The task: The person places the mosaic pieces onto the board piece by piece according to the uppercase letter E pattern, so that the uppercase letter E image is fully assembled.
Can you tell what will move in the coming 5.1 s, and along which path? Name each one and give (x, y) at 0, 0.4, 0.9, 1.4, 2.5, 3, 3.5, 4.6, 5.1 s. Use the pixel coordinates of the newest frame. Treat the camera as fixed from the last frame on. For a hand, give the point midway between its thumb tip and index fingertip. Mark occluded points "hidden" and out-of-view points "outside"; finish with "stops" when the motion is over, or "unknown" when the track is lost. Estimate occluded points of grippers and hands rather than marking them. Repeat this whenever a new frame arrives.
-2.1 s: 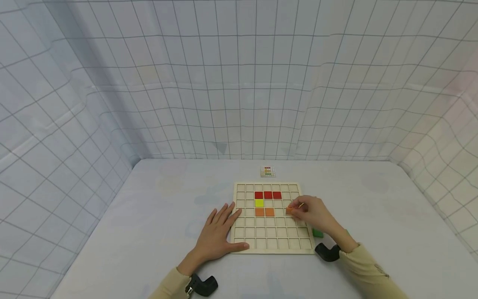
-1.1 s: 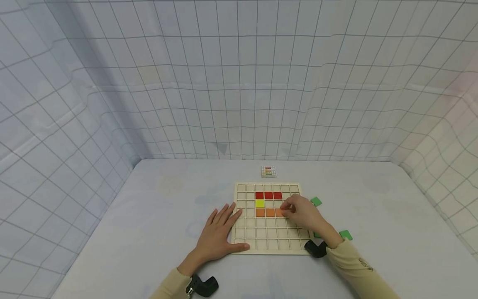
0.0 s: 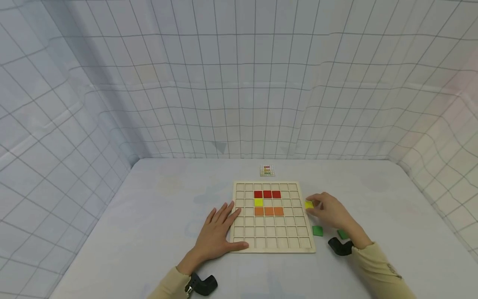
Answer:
yellow square tile: (308, 204) (311, 210) (314, 212) (309, 207) (259, 221) stops
right hand: (299, 206) (303, 212) (307, 215) (301, 210) (255, 220) (256, 222) (261, 229) (310, 231) (310, 225)

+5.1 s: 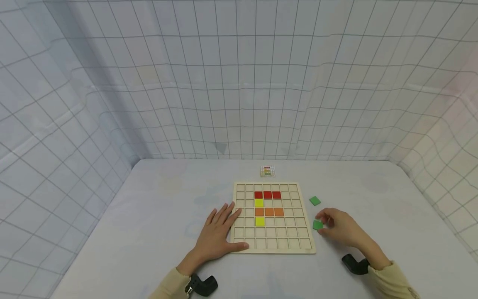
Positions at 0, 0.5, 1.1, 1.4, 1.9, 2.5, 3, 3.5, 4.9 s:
green square tile: (317, 225) (318, 226) (289, 224) (267, 229) (260, 232) stops
right hand: (310, 226) (309, 227) (281, 226) (261, 230) (255, 230) (255, 233) (257, 235) (288, 198) (304, 202)

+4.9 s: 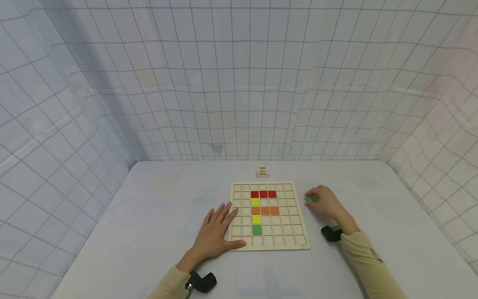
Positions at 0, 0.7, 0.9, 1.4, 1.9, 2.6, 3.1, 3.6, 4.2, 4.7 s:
green square tile: (308, 199) (310, 202) (308, 202) (284, 211) (268, 229) stops
right hand: (298, 200) (299, 203) (298, 203) (274, 213) (261, 228) (261, 228) (263, 230) (267, 231) (322, 229) (329, 233)

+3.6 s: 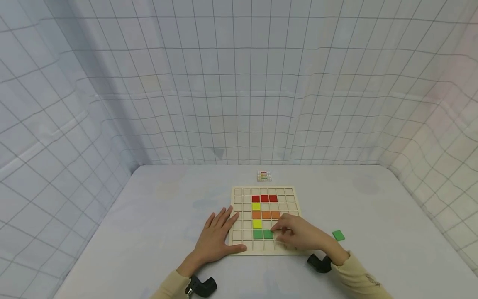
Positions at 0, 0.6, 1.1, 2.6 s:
green square tile: (338, 235) (336, 231) (337, 235) (290, 229)
right hand: (267, 235) (323, 233) (330, 237) (282, 230)

